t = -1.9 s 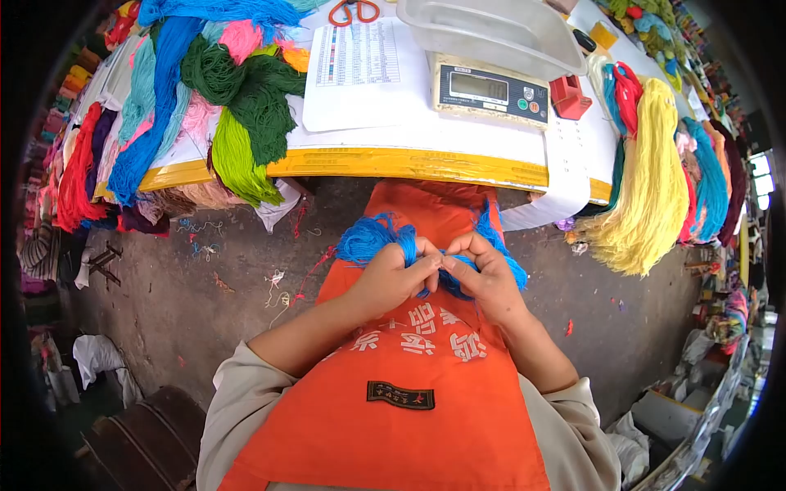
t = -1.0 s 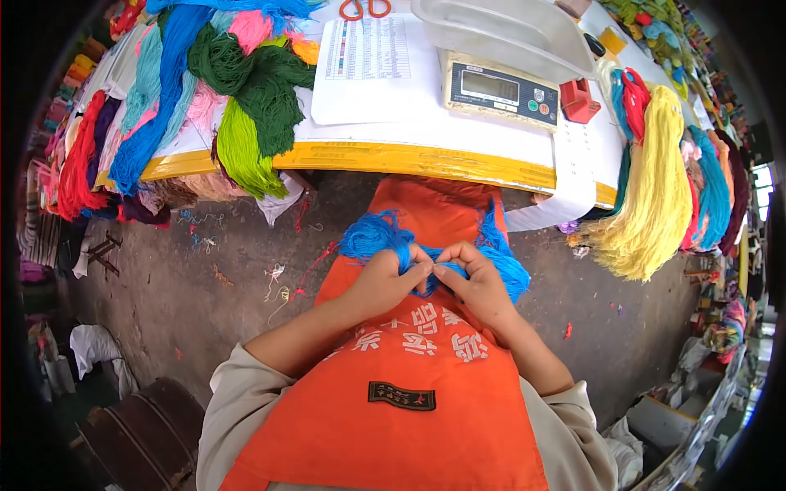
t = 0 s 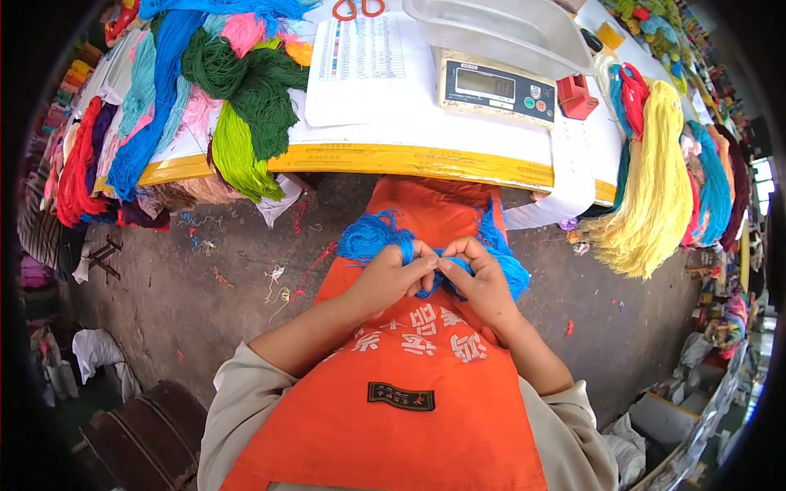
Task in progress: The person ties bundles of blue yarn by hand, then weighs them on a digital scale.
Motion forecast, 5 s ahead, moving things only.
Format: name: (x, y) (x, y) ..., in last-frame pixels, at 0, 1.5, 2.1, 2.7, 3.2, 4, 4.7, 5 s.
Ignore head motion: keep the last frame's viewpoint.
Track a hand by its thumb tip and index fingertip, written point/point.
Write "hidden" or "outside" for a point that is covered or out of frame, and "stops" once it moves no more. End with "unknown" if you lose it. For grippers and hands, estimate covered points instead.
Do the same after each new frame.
blue yarn bundles with white tags: (447, 268) (448, 259) (463, 260) (462, 276) (442, 260) stops
thin blue yarn bundle: (404, 247) (396, 222) (369, 204) (233, 237) (387, 221) outside (510, 33) (510, 33)
left hand: (434, 258)/(435, 270) (435, 238)/(439, 243) (412, 222)/(416, 230) (187, 174)/(215, 178) (405, 250)/(431, 214) (362, 239)/(366, 240) (312, 164)/(311, 156) (209, 43)/(189, 27)
right hand: (442, 265)/(444, 258) (461, 255)/(465, 239) (506, 266)/(508, 250) (554, 312)/(555, 300) (403, 268)/(393, 264) unknown

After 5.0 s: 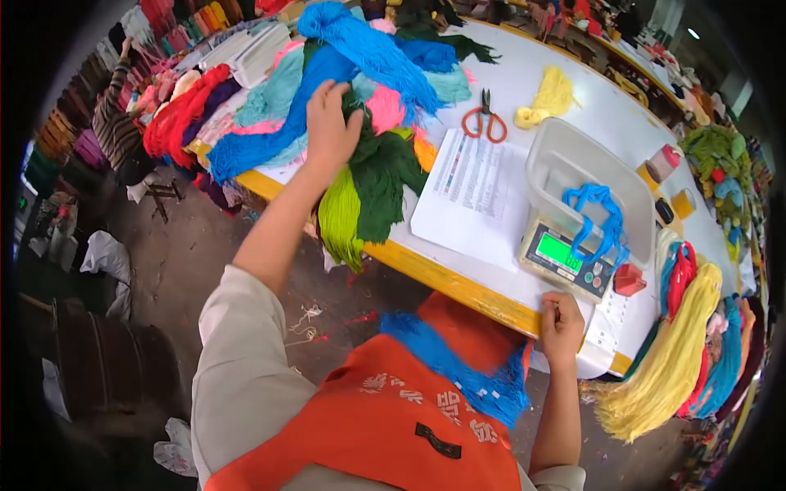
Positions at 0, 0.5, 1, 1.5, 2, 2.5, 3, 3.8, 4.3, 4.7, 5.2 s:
large blue yarn skein: (366, 52) (382, 51) (377, 53) (244, 22) (466, 327) (449, 362) (408, 382) (347, 364) (155, 418) (353, 419) (366, 322)
left hand: (357, 112)/(346, 87) (374, 51)/(363, 34) (341, 47)/(320, 26) (262, 84)/(245, 32) (438, 331)/(450, 260) (434, 285)/(451, 258) (375, 252)/(405, 223) (282, 357)/(375, 343) (109, 384)/(204, 152) (340, 328)/(465, 272) (439, 338)/(456, 314)
right hand: (551, 304)/(550, 300) (556, 304)/(554, 298) (557, 302)/(555, 298) (548, 306)/(552, 297) (491, 315)/(501, 279) (487, 336)/(489, 305) (454, 338)/(446, 323) (525, 205)/(503, 148) (424, 284)/(423, 237) (429, 336)/(438, 332) (447, 326)/(455, 325)

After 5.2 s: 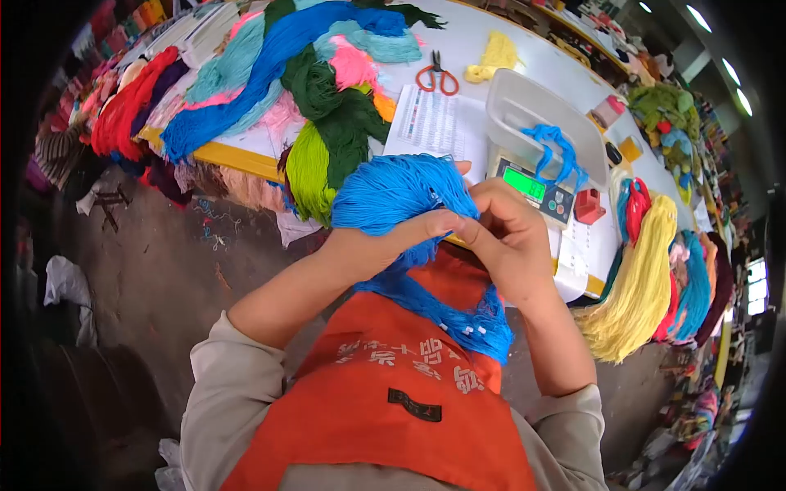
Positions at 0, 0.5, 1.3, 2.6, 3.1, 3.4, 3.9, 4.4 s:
large blue yarn skein: (399, 200) (353, 237) (272, 284) (308, 196) (326, 228) (345, 239) (346, 229) (460, 244)
thin blue yarn bundle: (555, 147) (555, 147) (555, 147) (555, 147) (555, 147) (548, 148) (569, 159) (581, 309)
thin blue yarn bundle: hidden (464, 181) (573, 31) (545, 148) (545, 148) (542, 149) (574, 164) (582, 299)
left hand: (456, 226)/(463, 208) (338, 234)/(343, 255) (231, 271)/(231, 275) (337, 204)/(359, 209) (370, 232)/(380, 248) (391, 246)/(399, 265) (392, 232)/(396, 250) (523, 335)/(573, 259)
right hand: (455, 223)/(462, 221) (487, 182)/(471, 203) unknown

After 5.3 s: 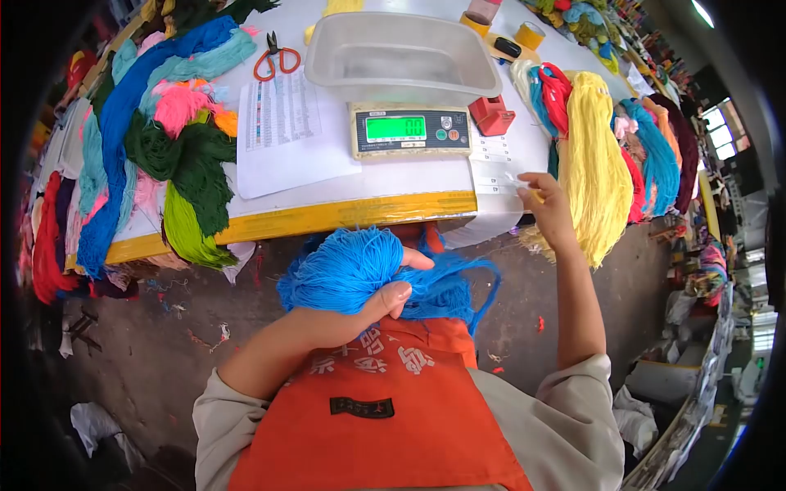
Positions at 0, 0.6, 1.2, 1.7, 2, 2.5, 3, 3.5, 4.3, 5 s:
large blue yarn skein: (348, 270) (363, 272) (360, 273) (342, 281) (335, 287) (339, 289) (347, 289) (349, 290) stops
left hand: (412, 287)/(428, 263) (418, 287)/(431, 276) (415, 289)/(427, 278) (403, 292)/(414, 279) (399, 300)/(407, 286) (403, 303)/(410, 290) (408, 303)/(413, 291) (409, 304)/(412, 294) (408, 307)/(412, 298) (409, 308)/(411, 301)

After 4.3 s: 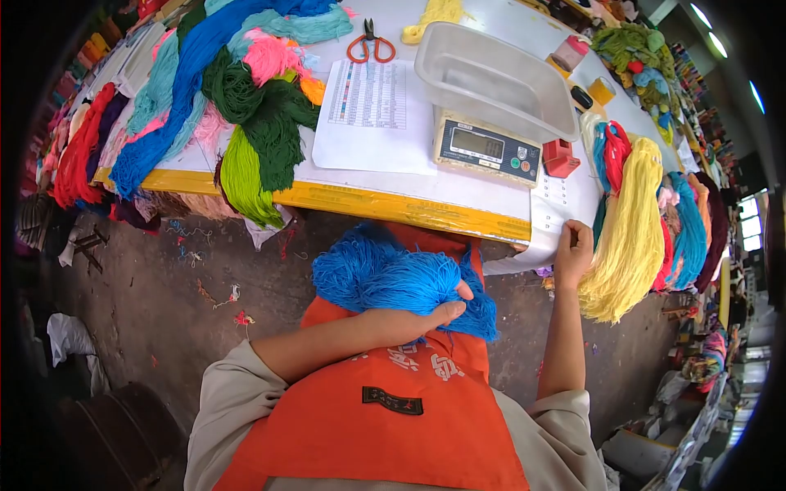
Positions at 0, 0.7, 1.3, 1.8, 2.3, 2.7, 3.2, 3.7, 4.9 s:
left hand: (462, 309)/(466, 303) (461, 311)/(463, 305) (460, 316)/(462, 310) (462, 324)/(462, 318) (460, 325)/(466, 316) (460, 328)/(464, 319) (459, 329)/(462, 321) unknown

